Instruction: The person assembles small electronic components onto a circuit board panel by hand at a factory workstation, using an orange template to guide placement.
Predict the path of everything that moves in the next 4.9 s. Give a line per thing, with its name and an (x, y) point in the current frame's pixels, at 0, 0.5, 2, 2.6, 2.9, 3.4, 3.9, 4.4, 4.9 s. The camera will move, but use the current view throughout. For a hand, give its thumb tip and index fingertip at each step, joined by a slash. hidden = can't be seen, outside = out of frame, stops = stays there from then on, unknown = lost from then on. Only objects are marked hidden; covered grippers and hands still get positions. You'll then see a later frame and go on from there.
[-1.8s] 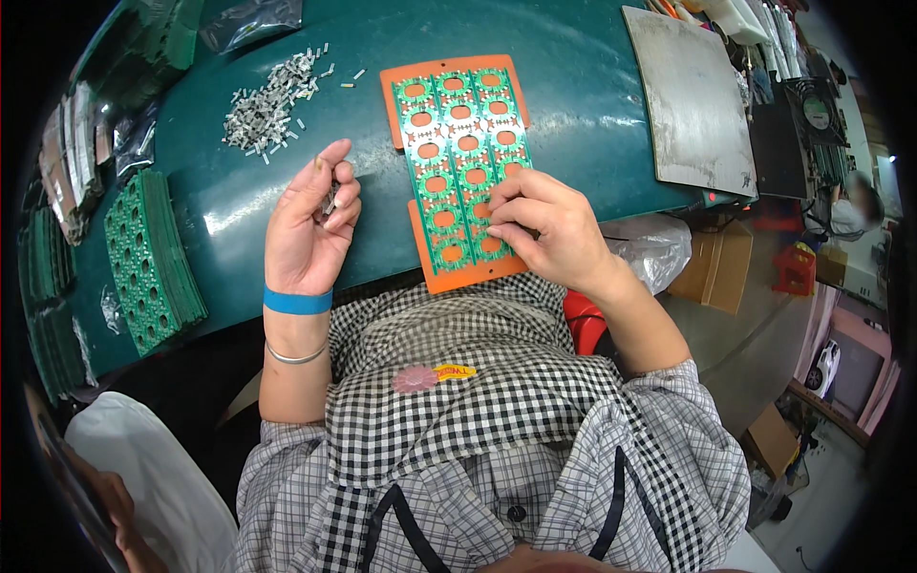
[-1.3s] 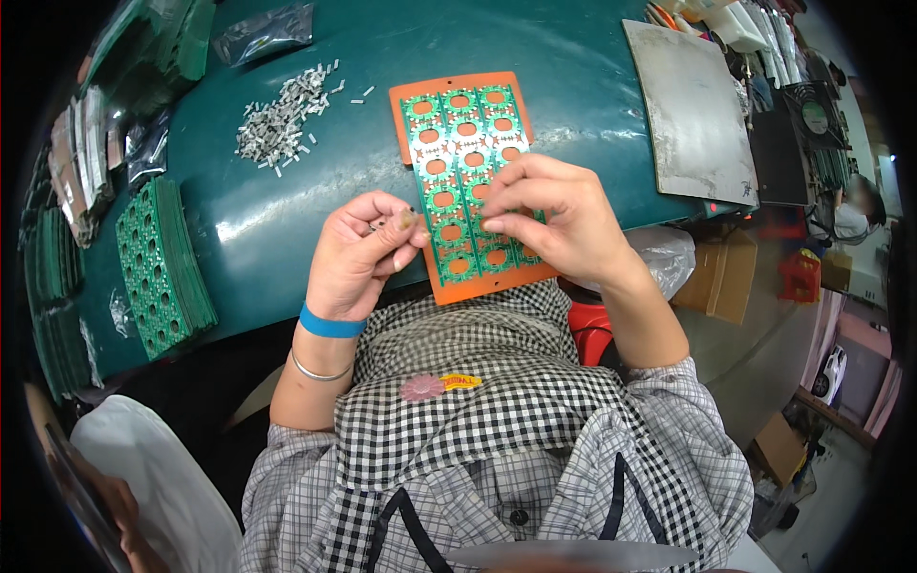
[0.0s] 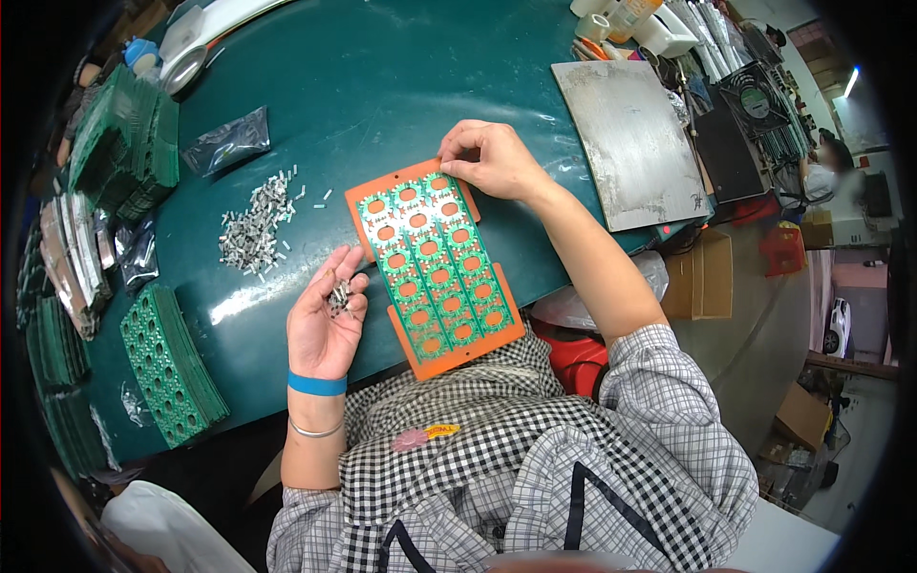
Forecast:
handful of small gray electronic components: (340, 298) (349, 309) (389, 311) (390, 308) (390, 308) (385, 318) (324, 297) (336, 305) (334, 324)
left hand: (326, 266)/(344, 248) (345, 275)/(362, 265) (406, 296)/(419, 291) (408, 294)/(420, 291) (407, 296)/(419, 292) (414, 295)/(425, 289) (313, 273)/(325, 252) (320, 284)/(339, 266) (325, 282)/(348, 263)
right hand: (450, 166)/(451, 163) (446, 165)/(446, 159) (465, 184)/(471, 180) (458, 183)/(462, 177) (456, 187)/(457, 181) (439, 277)/(432, 254) (476, 212)/(479, 206) (469, 211)/(473, 205) (463, 210)/(468, 203)

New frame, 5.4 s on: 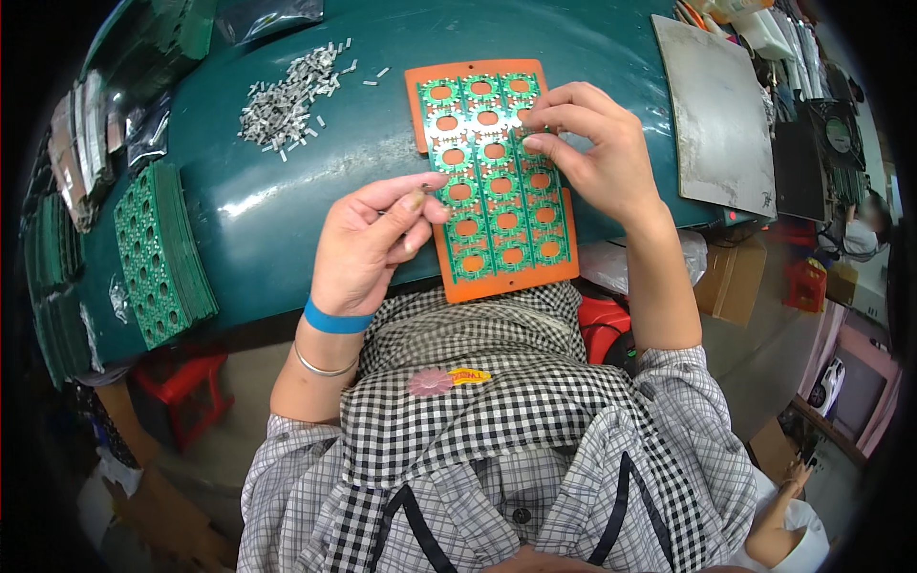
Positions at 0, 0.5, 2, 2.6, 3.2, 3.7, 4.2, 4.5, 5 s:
handful of small gray electronic components: (384, 216) (406, 224) (407, 233) (424, 239) (440, 245) (429, 240) (424, 235) (423, 233) (420, 228)
left hand: (413, 193)/(439, 176) (442, 209)/(465, 189) (447, 219)/(468, 211) (467, 230)/(479, 222) (478, 237)/(495, 220) (474, 234)/(487, 228) (467, 226)/(481, 217) (462, 224)/(475, 209) (454, 213)/(462, 216)
right hand: (531, 144)/(533, 125) (466, 200)/(470, 186) (544, 160)/(546, 152) (511, 231)/(509, 205) (497, 224)/(501, 212) (562, 198)/(566, 192) (555, 195)/(560, 189) (551, 196)/(559, 191) (539, 219)/(543, 201)

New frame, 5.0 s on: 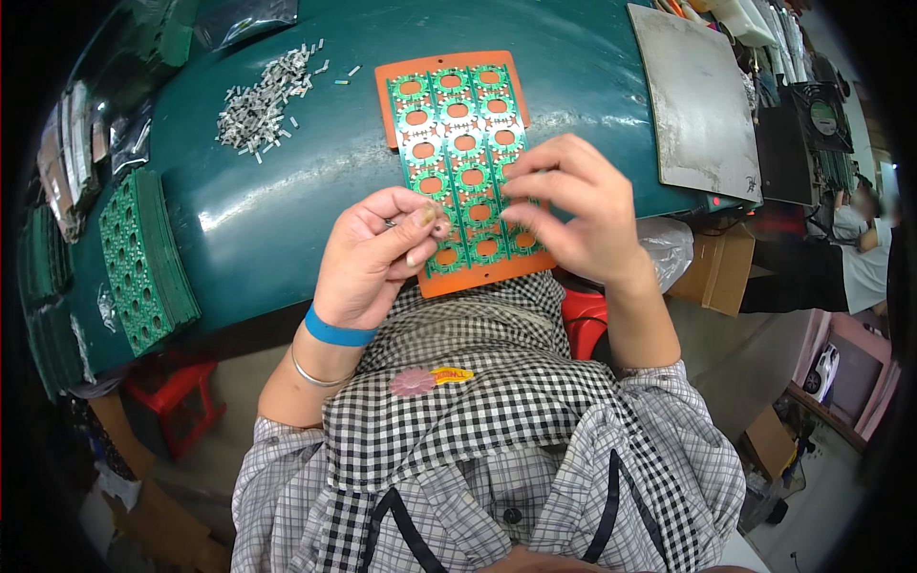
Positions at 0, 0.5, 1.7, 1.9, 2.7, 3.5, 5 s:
green circuit board panel on orange template: (468, 168) (468, 168) (468, 168) (468, 168) (509, 201) (513, 164) (513, 164)
handful of small gray electronic components: (393, 223) (412, 234) hidden hidden (421, 317) (399, 232) (412, 128)
left hand: (425, 208)/(434, 211) (443, 220)/(450, 214) (355, 193)/(376, 178) (369, 212)/(385, 205) (448, 321)/(459, 319) (428, 220)/(450, 204) (460, 109)/(468, 117)
right hand: (513, 211)/(516, 192) (473, 224)/(485, 216) (536, 227)/(537, 221) (537, 226)/(534, 216) (603, 115)/(589, 140) (501, 312)/(495, 305) (480, 95)/(474, 97)

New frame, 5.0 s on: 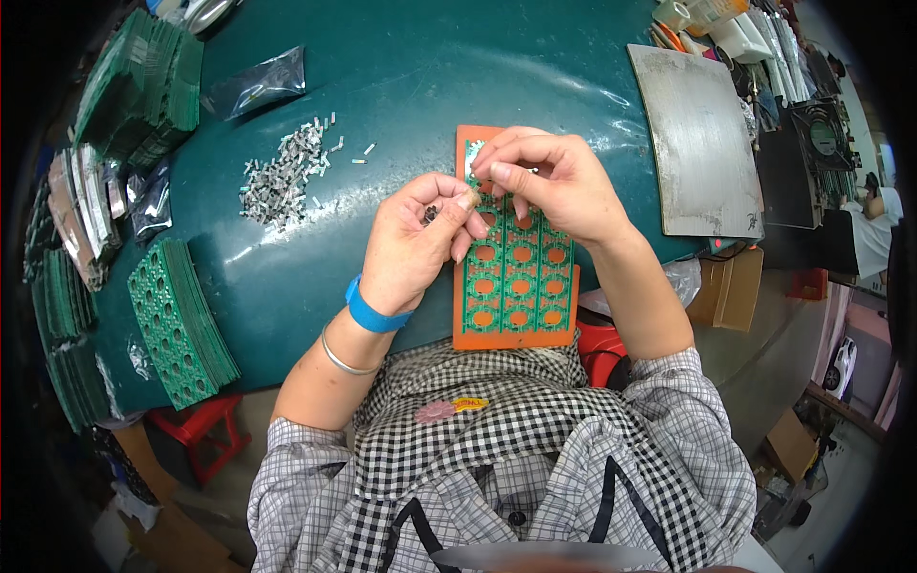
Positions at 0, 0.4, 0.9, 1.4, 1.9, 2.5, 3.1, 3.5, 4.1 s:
handful of small gray electronic components: (430, 215) (433, 217) (413, 200) (417, 204) (425, 210) (414, 192) (418, 204) (422, 209) (425, 188)
left hand: (472, 195)/(480, 200) (468, 193)/(478, 196) (412, 165)/(421, 157) (419, 166)/(430, 163) (437, 174)/(446, 170) (400, 156)/(427, 143) (419, 156)/(440, 147) (430, 163)/(452, 153) (449, 175)/(461, 158)
right hand: (490, 179)/(484, 181) (493, 163)/(490, 164) (503, 135)/(507, 132) (503, 133)/(510, 130) (496, 153)/(501, 141) (514, 166)/(522, 163) (506, 168)/(513, 160) (506, 165)/(509, 158) (502, 177)/(507, 162)

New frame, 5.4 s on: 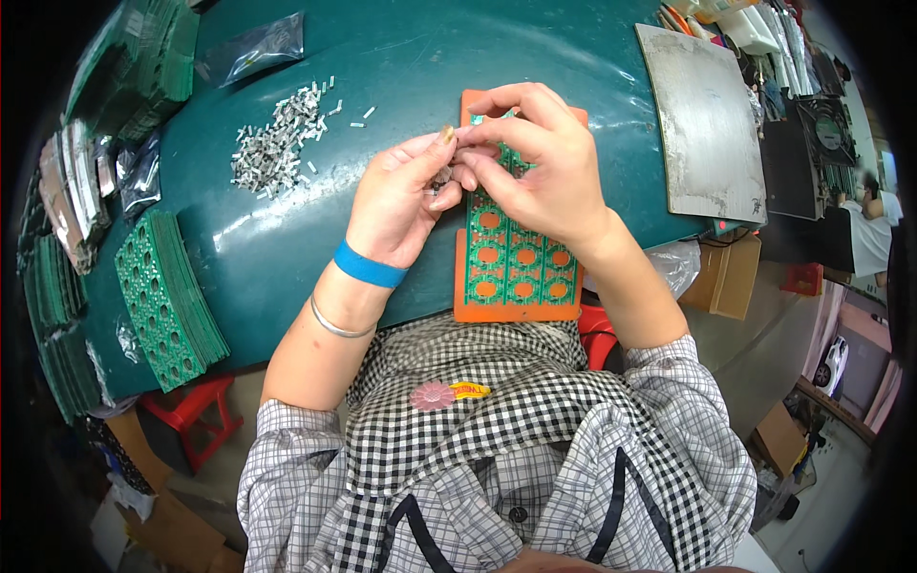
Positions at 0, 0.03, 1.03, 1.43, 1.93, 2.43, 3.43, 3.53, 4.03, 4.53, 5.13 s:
handful of small gray electronic components: (441, 178) (442, 177) (408, 140) (424, 140) (430, 141) (400, 134) (361, 126) (385, 135) (381, 133) (356, 144) (393, 219)
left hand: (446, 133)/(480, 138) (446, 134)/(479, 139) (452, 132)/(441, 138) (458, 133)/(440, 136) (458, 133)/(443, 136) (447, 122)/(441, 131) (410, 122)/(399, 121) (421, 139)/(409, 132) (420, 124)/(413, 128) (365, 104)/(372, 113) (431, 214)/(433, 196)
right hand: (485, 145)/(481, 137) (484, 143)/(482, 138) (522, 156)/(529, 148) (495, 161)/(501, 155) (497, 163)/(502, 154) (492, 160)/(500, 155) (502, 178)/(514, 164) (500, 188)/(511, 176) (498, 198)/(511, 193) (490, 195)/(495, 187) (486, 209)/(493, 197)

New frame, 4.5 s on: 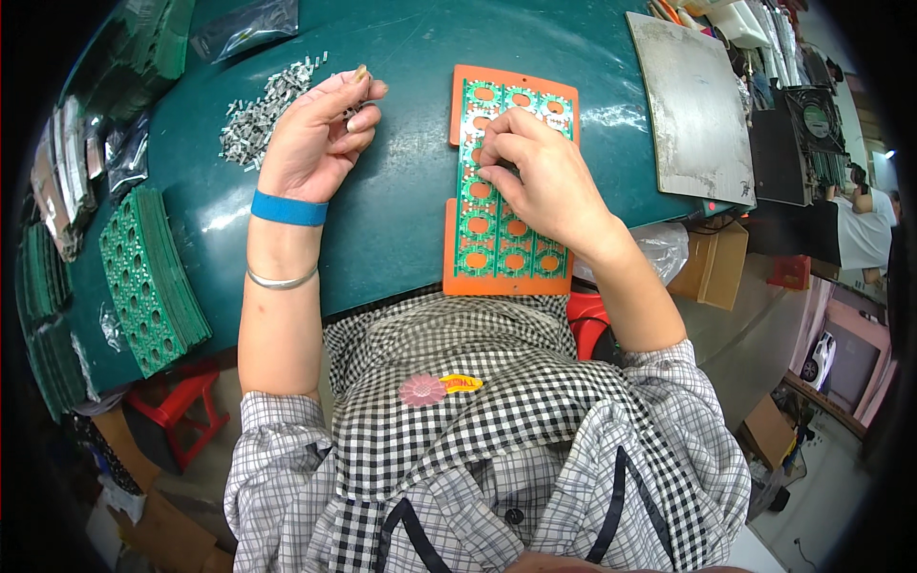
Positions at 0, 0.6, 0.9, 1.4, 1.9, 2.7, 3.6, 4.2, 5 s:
handful of small gray electronic components: (351, 113) (387, 191) (411, 211) (384, 214) (385, 238) (399, 231) (422, 258) (422, 242) (397, 252)
left hand: (363, 73)/(370, 82) (428, 185)/(430, 167) (444, 194)/(442, 179) (373, 174)/(395, 164) (396, 195)/(418, 178) (429, 220)/(442, 187) (434, 221)/(459, 219) (457, 233)/(466, 229) (413, 217)/(422, 227)
right hand: (489, 171)/(494, 163) (485, 185)/(492, 171) (475, 199)/(482, 191) (498, 210)/(502, 207) (494, 209)/(499, 202) (452, 222)/(454, 211) (462, 229)/(461, 225) (473, 213)/(469, 214) (498, 230)/(506, 226)

